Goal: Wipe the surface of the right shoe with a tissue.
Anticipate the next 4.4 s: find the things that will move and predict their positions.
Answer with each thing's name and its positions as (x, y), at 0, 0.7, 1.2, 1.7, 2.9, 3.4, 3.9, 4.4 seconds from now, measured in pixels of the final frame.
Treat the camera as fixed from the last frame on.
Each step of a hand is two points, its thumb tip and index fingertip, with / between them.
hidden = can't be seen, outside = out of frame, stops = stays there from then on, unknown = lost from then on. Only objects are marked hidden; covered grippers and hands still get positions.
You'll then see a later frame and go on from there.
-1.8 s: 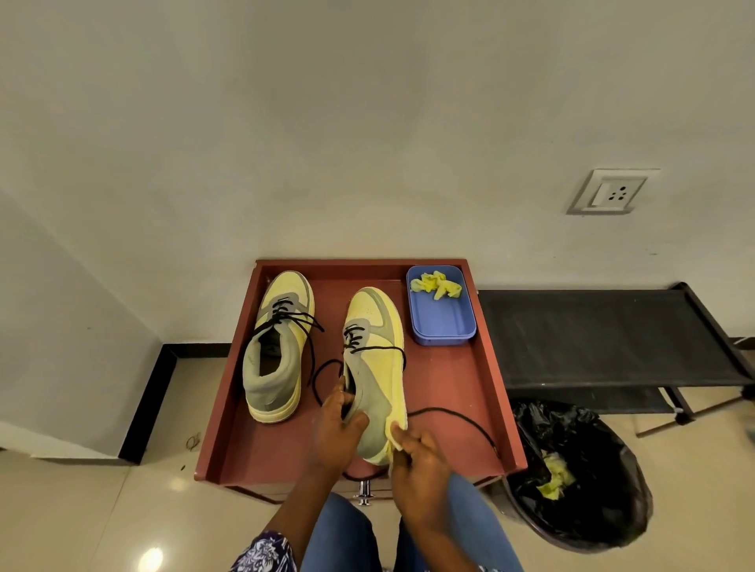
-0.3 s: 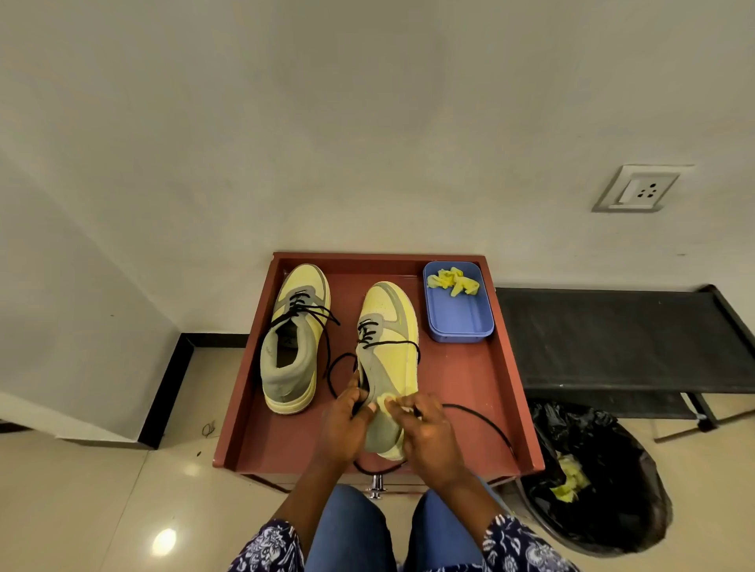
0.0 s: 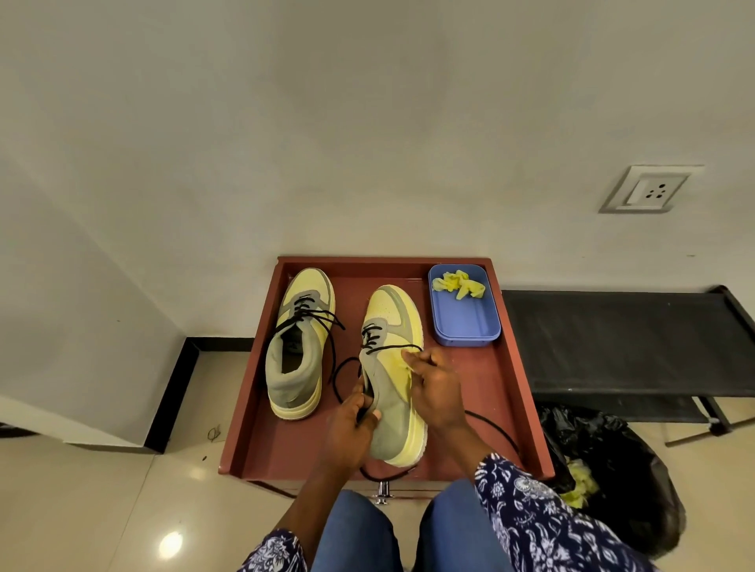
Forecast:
crumpled yellow tissue: (408, 357) (409, 392) (410, 388) (414, 367) (411, 331) (383, 377) (404, 340) (410, 347)
left hand: (381, 411)/(373, 422) (384, 384)/(370, 385) (379, 371)/(361, 382) (378, 374)/(356, 383) (385, 376)/(355, 363) (374, 377)/(352, 369) (384, 375)/(359, 365) (382, 376)/(357, 366)
right hand: (417, 370)/(405, 351) (420, 405)/(408, 378) (422, 389)/(419, 369) (423, 376)/(417, 357) (423, 333)/(415, 318) (390, 385)/(379, 370) (415, 364)/(408, 357) (420, 360)/(409, 346)

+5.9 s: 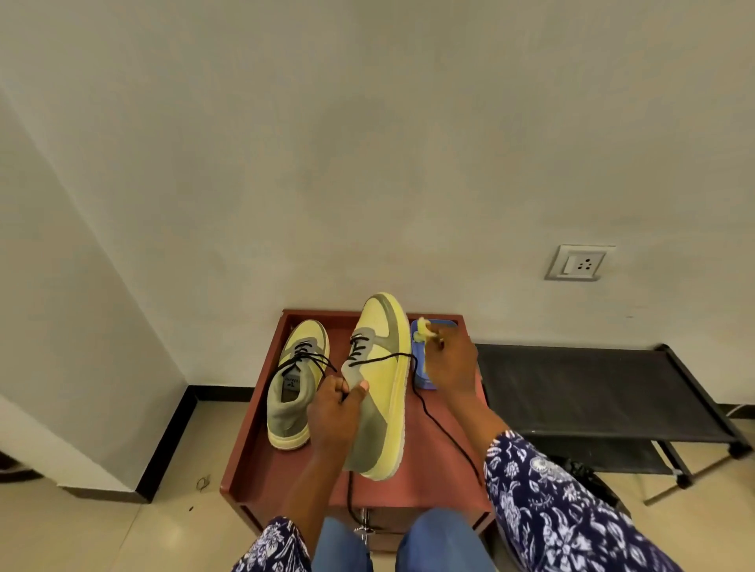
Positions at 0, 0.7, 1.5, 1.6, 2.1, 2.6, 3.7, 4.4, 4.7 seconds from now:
yellow and grey sneaker with black laces: (375, 384) (358, 403) (369, 418) (370, 424) (368, 442) (365, 428) stops
crumpled yellow tissue: (422, 330) (376, 437) (415, 391) (414, 406) (431, 432) (437, 415) (417, 421) (391, 451) (371, 463)
left hand: (362, 381)/(345, 401) (343, 400)/(331, 423) (364, 416)/(347, 420) (363, 420)/(347, 421) (357, 442)/(341, 433) (360, 431)/(359, 407) stops
right hand: (436, 335)/(428, 332) (384, 445)/(373, 430) (423, 394)/(421, 384) (423, 405)/(421, 394) (437, 434)/(434, 424) (444, 419)/(445, 406) (419, 424)/(419, 414) (390, 457)/(396, 448) (376, 467)/(380, 456)

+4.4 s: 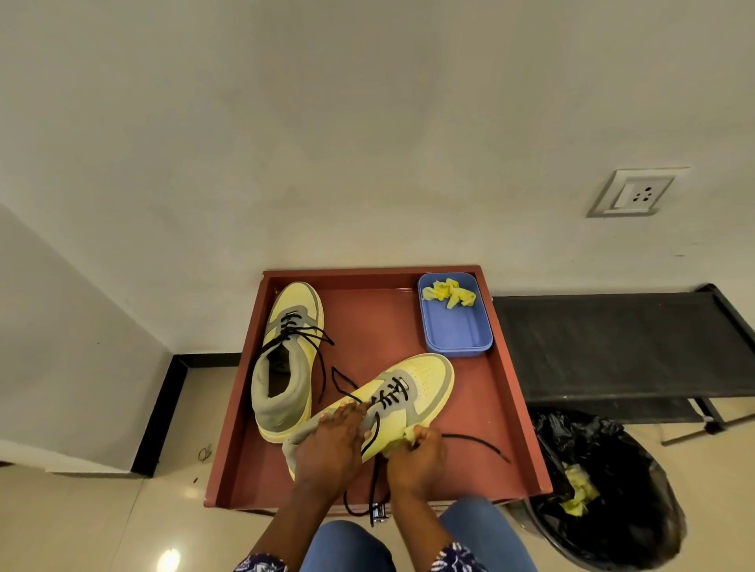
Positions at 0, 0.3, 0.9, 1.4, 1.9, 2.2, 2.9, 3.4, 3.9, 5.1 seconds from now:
crumpled yellow tissue: (406, 438) (384, 453) (454, 375) (448, 379) (419, 421) (388, 445) (418, 405) (395, 415) (402, 412) (428, 390)
right hand: (405, 444)/(411, 433) (388, 456)/(393, 446) (453, 379)/(455, 371) (451, 394)/(451, 375) (414, 433)/(421, 416) (384, 447)/(394, 434) (425, 410)/(427, 399) (395, 428)/(391, 415) (412, 421)/(407, 414) (437, 403)/(428, 401)

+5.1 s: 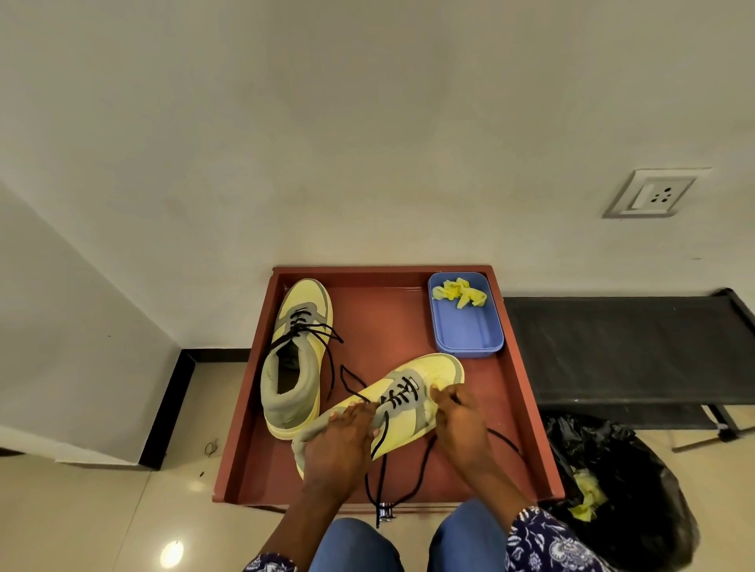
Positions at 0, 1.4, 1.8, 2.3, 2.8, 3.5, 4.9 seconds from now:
yellow and grey sneaker with black laces: (382, 413) (383, 414) (388, 428) (388, 436) stops
crumpled yellow tissue: (438, 390) (439, 392) (469, 407) (459, 387) (404, 393) (456, 394) (468, 390)
left hand: (373, 418)/(375, 391) (374, 415)/(376, 387) (377, 427)/(385, 399) (375, 438)/(383, 413) stops
right hand: (447, 403)/(438, 401) (423, 402)/(426, 408) (478, 415)/(471, 389) (469, 400)/(465, 378) (420, 393)/(403, 386) (472, 393)/(454, 381) (482, 399)/(475, 388)

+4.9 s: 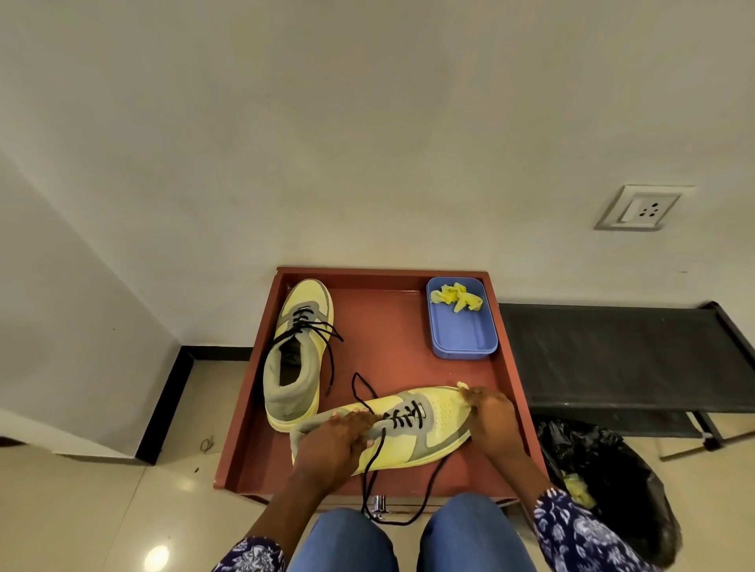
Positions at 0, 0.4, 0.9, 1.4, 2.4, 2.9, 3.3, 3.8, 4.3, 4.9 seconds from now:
yellow and grey sneaker with black laces: (385, 432) (383, 432) (386, 432) (384, 431) (390, 436) (385, 430) (396, 428) (412, 404) (384, 394) (390, 398)
crumpled yellow tissue: (462, 389) (441, 398) (452, 421) (459, 390) (465, 411) (480, 426) (493, 418) (506, 417) (491, 429) (438, 439)
left hand: (372, 425)/(381, 404) (371, 427)/(381, 401) (372, 426)/(383, 400) (374, 425)/(384, 400) (391, 430)/(339, 399) (335, 428)/(302, 452) (332, 429)/(318, 435) (346, 349)/(343, 345) (340, 319)/(338, 315) (394, 407)/(357, 373)
right hand: (476, 397)/(469, 388) (451, 394)/(441, 375) (449, 440)/(437, 420) (472, 398)/(461, 384) (477, 417)/(460, 401) (489, 417)/(473, 401) (503, 416)/(489, 400) (520, 417)/(503, 400) (488, 426)/(480, 414) (446, 447)/(428, 424)

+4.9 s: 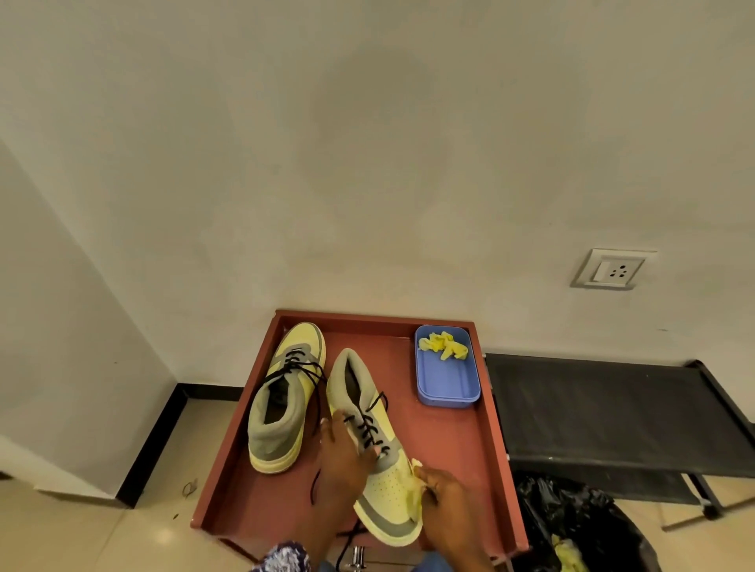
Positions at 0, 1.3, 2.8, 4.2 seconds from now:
crumpled yellow tissue: (415, 486) (359, 507) (416, 487) (404, 509)
left hand: (374, 451)/(341, 416) (348, 506)/(365, 463) (367, 499)/(357, 453) (392, 515)/(357, 456)
right hand: (423, 494)/(407, 471) (362, 564)/(368, 562) (412, 508)/(412, 483) (407, 511)/(404, 487)

